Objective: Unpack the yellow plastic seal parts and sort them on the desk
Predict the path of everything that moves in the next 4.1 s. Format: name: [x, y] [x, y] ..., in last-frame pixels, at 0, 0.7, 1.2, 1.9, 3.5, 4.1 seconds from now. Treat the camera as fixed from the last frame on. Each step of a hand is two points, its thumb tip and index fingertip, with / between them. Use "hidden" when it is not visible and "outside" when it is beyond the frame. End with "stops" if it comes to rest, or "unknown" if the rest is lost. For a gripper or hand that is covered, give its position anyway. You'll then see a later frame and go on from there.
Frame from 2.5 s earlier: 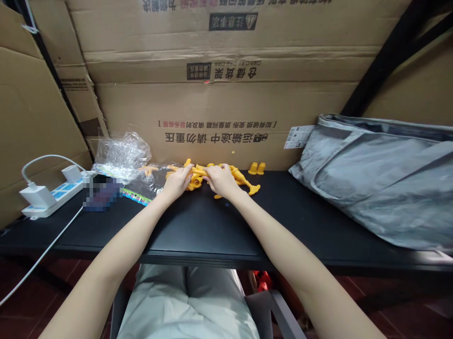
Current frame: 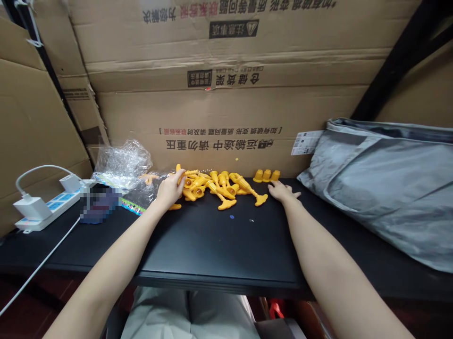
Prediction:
clear plastic bag with blue printed strip: [144, 193] [144, 193] [143, 193] [131, 168] [122, 173] [119, 168]
crumpled bunch of clear wrappers: [122, 162] [122, 162] [122, 162] [122, 162] [139, 156] [129, 154]
yellow T-handle with metal screw: [180, 172] [187, 174] [197, 177] [199, 176] [161, 178] [159, 177]
left hand: [184, 178]/[185, 172] [186, 181]/[190, 174] [180, 188]/[183, 172] [135, 165]/[141, 152] [155, 186]/[136, 165] [150, 177]/[135, 164]
right hand: [268, 185]/[267, 181] [206, 171]/[207, 180] [202, 178]/[211, 187] [205, 176]/[212, 186] [153, 183]/[151, 180] [156, 193]/[156, 182]

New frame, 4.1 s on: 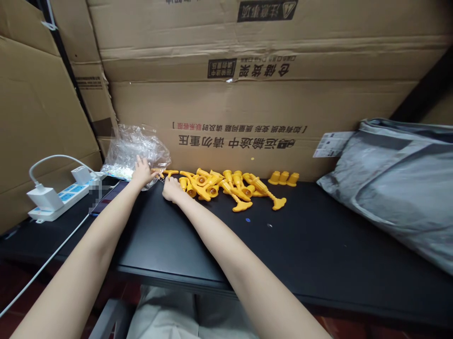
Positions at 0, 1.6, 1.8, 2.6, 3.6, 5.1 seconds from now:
clear plastic bag with blue printed strip: [131, 162] [123, 160] [123, 161] [143, 194] stops
crumpled bunch of clear wrappers: [142, 148] [124, 146] [124, 146] [126, 156] stops
yellow T-handle with metal screw: [185, 205] [185, 205] [185, 205] hidden [206, 176] [203, 186]
yellow plastic cap: [183, 184] [183, 184] [183, 184] hidden [220, 180] [227, 181]
left hand: [160, 173]/[145, 158] [151, 169]/[142, 162] [154, 172]/[144, 164] unknown
right hand: [166, 189]/[166, 178] [197, 194]/[189, 188] [200, 195]/[191, 187] [209, 197]/[202, 189] [218, 185]/[214, 178] [226, 183]/[224, 178]

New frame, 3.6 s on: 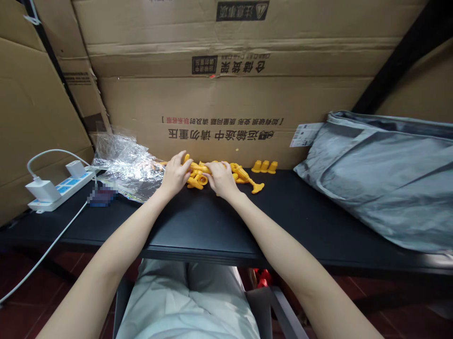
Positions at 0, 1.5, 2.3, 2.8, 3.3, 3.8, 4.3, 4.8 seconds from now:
yellow T-handle with metal screw: [187, 162] [186, 171] [180, 168] [176, 159] [169, 166] [163, 164] [166, 160] hidden
yellow plastic cap: [205, 169] [213, 169] [263, 171] stops
left hand: [190, 170]/[192, 163] [187, 175]/[187, 168] [179, 172]/[180, 168] [175, 171]/[181, 163] [175, 173]/[178, 168] [161, 173]/[164, 168] [170, 168]/[171, 163] [175, 169]/[182, 166]
right hand: [204, 173]/[201, 167] [211, 172]/[210, 167] [262, 177]/[265, 177] [263, 178]/[261, 176] stops

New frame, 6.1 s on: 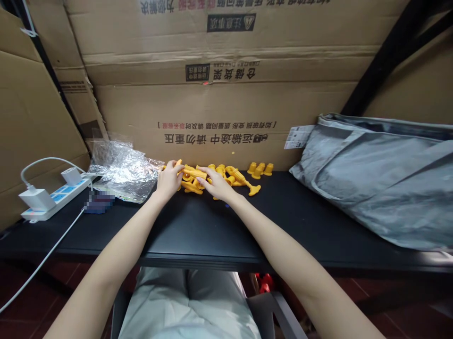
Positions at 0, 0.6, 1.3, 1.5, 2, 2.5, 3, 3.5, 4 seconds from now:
yellow plastic cap: [200, 174] [204, 173] [205, 173] [205, 173] [206, 173] [207, 172] [211, 168] [269, 172] [267, 175]
left hand: [181, 172]/[185, 168] [183, 177]/[185, 168] [183, 178]/[185, 169] [184, 178]/[185, 169] [185, 179]/[185, 170] [185, 178]/[185, 168] [183, 176]/[182, 168] [177, 173]/[175, 168] [172, 173]/[173, 167]
right hand: [198, 178]/[195, 169] [205, 176]/[198, 171] [206, 176]/[199, 172] [207, 174]/[201, 173] [206, 175]/[200, 171] [210, 172]/[202, 170] [213, 171]/[209, 166] [265, 173]/[269, 173] [267, 183]/[264, 181]

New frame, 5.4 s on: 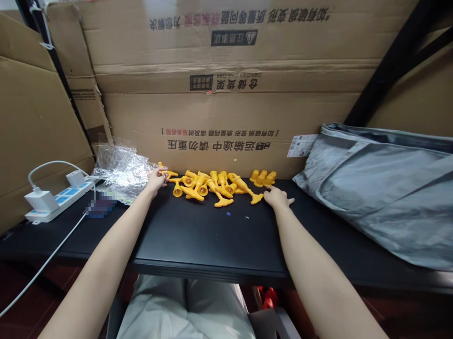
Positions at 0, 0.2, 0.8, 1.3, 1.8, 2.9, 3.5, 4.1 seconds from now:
yellow T-handle with metal screw: [175, 180] [175, 180] [175, 180] [175, 180] hidden [183, 180] stops
yellow plastic cap: [177, 191] [177, 191] [177, 191] [177, 191] hidden [203, 183] [206, 182] [207, 181]
right hand: [266, 192]/[264, 188] [266, 192]/[265, 188] [266, 192]/[264, 188] [266, 192]/[265, 188] [267, 182]/[264, 179] [203, 184]/[200, 179] [207, 185]/[203, 178] [210, 184]/[205, 178]

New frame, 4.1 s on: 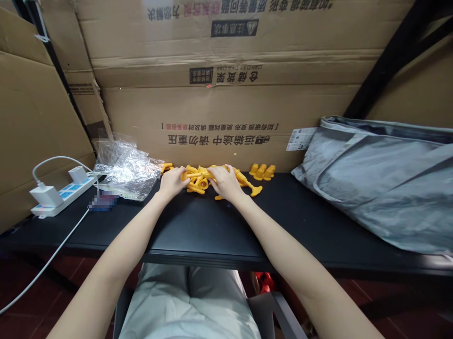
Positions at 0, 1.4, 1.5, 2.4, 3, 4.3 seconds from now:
yellow T-handle with metal screw: [185, 175] [170, 162] [169, 161] [169, 165] [171, 160] [168, 166]
yellow plastic cap: [208, 174] [270, 179] [269, 181] [275, 173] stops
left hand: [187, 178]/[187, 172] [174, 173]/[177, 164] [173, 170]/[175, 162] [171, 175]/[171, 169] [169, 173]/[173, 167] [180, 166]/[183, 163]
right hand: [211, 178]/[206, 172] [265, 184]/[264, 182] [264, 185]/[262, 181] [269, 184]/[270, 177] [271, 184]/[272, 177] [237, 175]/[239, 169]

